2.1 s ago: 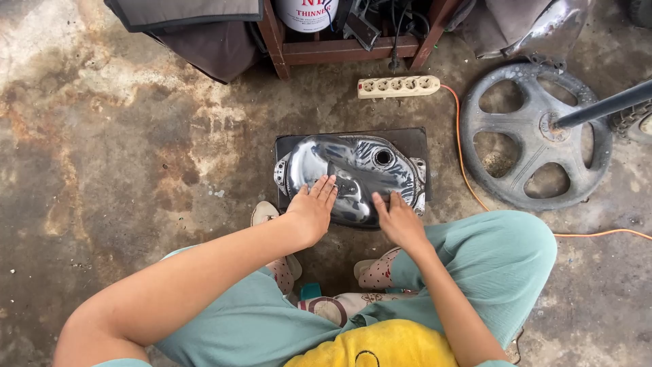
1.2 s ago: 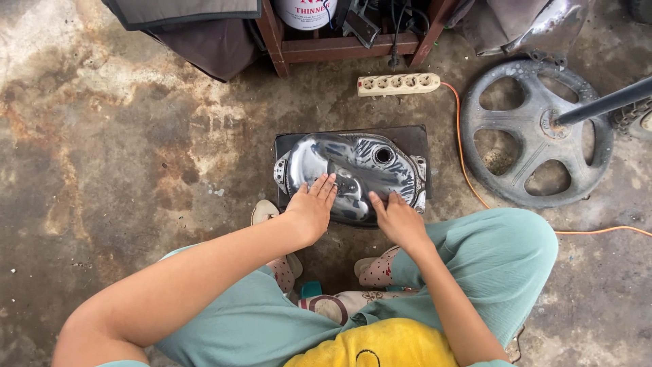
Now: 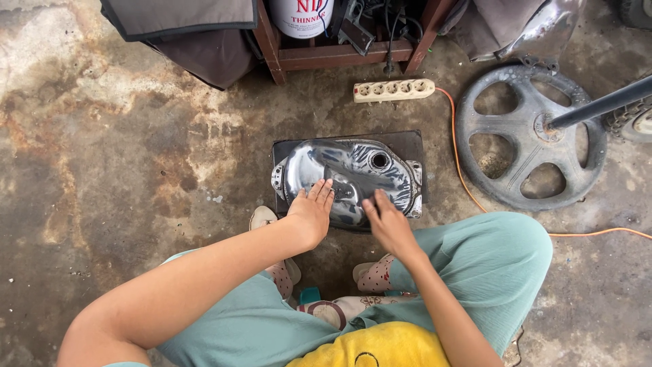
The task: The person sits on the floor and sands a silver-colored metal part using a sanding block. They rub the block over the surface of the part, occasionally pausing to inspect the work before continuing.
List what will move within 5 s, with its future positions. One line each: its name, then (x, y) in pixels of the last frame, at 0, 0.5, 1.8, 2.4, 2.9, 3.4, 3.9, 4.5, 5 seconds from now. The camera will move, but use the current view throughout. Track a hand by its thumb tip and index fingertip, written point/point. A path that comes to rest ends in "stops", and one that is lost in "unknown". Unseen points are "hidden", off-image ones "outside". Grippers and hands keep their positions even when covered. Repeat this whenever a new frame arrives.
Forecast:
right hand: (364, 198)/(376, 192) (371, 196)/(384, 193) (367, 200)/(381, 197) (360, 206)/(373, 196) (352, 211)/(369, 195) (352, 210)/(371, 194) (360, 201)/(376, 193) (374, 196)/(392, 198) (363, 203)/(378, 198)

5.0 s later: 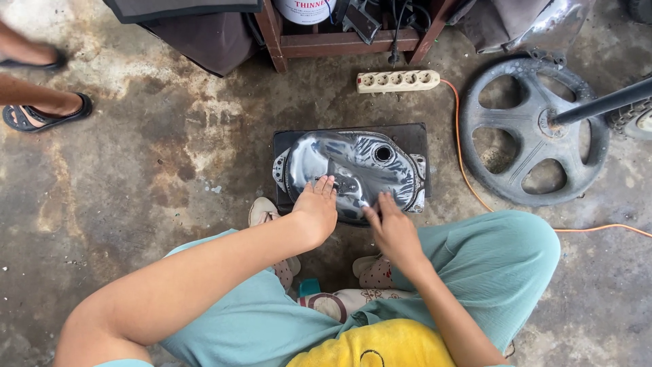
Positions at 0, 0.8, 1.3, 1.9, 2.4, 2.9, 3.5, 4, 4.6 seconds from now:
small dark sanding block: hidden (375, 202) (373, 200) (373, 194) (375, 198) (383, 198) (372, 205) (387, 194) (367, 203)
left hand: (333, 210)/(334, 192) (335, 210)/(334, 192) (332, 216)/(332, 192) (332, 224)/(331, 190) stops
right hand: (365, 200)/(379, 194) (388, 208)/(378, 189) (384, 204)/(377, 192) (379, 197)/(373, 186) (385, 202)/(371, 190) (385, 199)/(379, 192) (379, 203)/(369, 199) (390, 192)/(387, 191) (373, 202)/(363, 195)

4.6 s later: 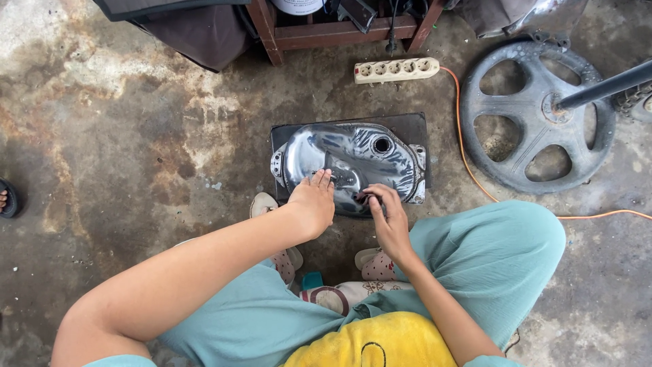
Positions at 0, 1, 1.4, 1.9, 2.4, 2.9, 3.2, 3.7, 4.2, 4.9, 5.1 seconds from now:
small dark sanding block: (367, 198) (381, 192) (377, 196) (376, 196) (384, 187) (370, 196) (368, 196) (352, 208) (368, 183) (363, 186) (348, 214)
right hand: (372, 196)/(363, 190) (383, 190)/(377, 187) (379, 195)/(373, 189) (381, 195)/(369, 188) (386, 188)/(381, 183) (375, 192)/(365, 187) (374, 194)/(365, 188) (350, 212)/(346, 203) (370, 182)/(366, 176) (365, 181)/(360, 175) (349, 218)/(346, 209)

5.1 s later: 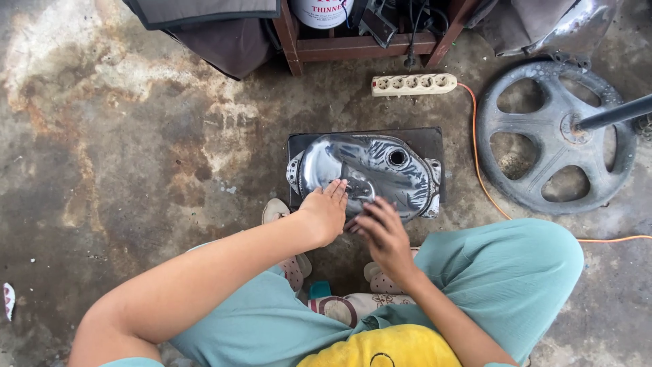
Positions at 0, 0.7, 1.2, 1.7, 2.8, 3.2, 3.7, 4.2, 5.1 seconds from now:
small dark sanding block: (358, 223) (362, 215) (359, 219) (372, 201) (370, 202) (381, 197) (356, 223) (365, 213) (357, 223)
right hand: (359, 227)/(355, 218) (361, 216)/(357, 207) (358, 222)/(355, 214) (376, 199)/(372, 189) (376, 202)/(370, 192) (386, 197)/(381, 187) (357, 228)/(353, 219) (368, 213)/(365, 203) (358, 229)/(355, 220)

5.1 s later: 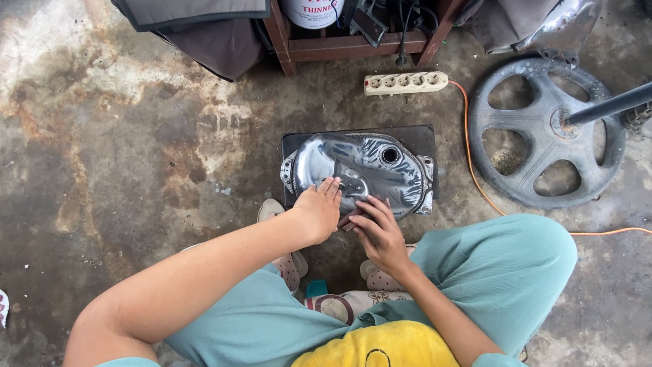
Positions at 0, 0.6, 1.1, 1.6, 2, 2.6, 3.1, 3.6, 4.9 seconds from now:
small dark sanding block: (352, 220) (363, 210) (353, 220) (373, 192) (363, 195) (364, 210) (370, 199) (354, 218) (366, 204)
right hand: (353, 226)/(350, 217) (362, 208)/(359, 200) (355, 223)/(351, 215) (376, 191)/(370, 182) (367, 193)/(361, 186) (365, 209)/(360, 201) (374, 197)/(370, 190) (359, 221)/(355, 214) (371, 205)/(366, 195)

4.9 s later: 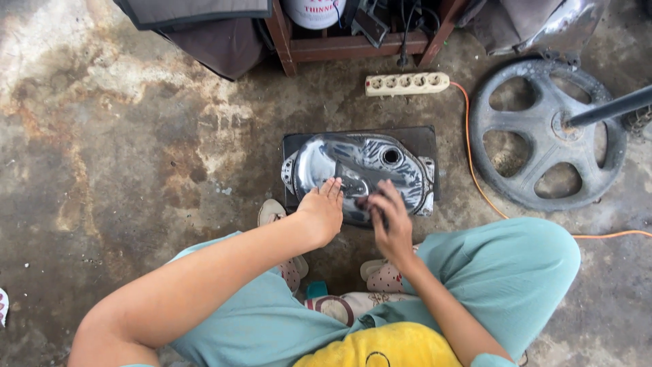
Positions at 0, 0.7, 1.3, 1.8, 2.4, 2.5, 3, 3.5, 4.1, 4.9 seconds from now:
small dark sanding block: (369, 205) (371, 204) (371, 199) (357, 219) (367, 203) (356, 218) (376, 198) (365, 217) (376, 196) (366, 212)
right hand: (373, 207)/(368, 196) (375, 206)/(369, 197) (376, 200)/(370, 191) (361, 224)/(354, 217) (371, 203)/(366, 195) (360, 223)/(355, 215) (379, 199)/(373, 191) (367, 220)/(363, 210) (382, 199)/(377, 191) (370, 213)/(364, 204)

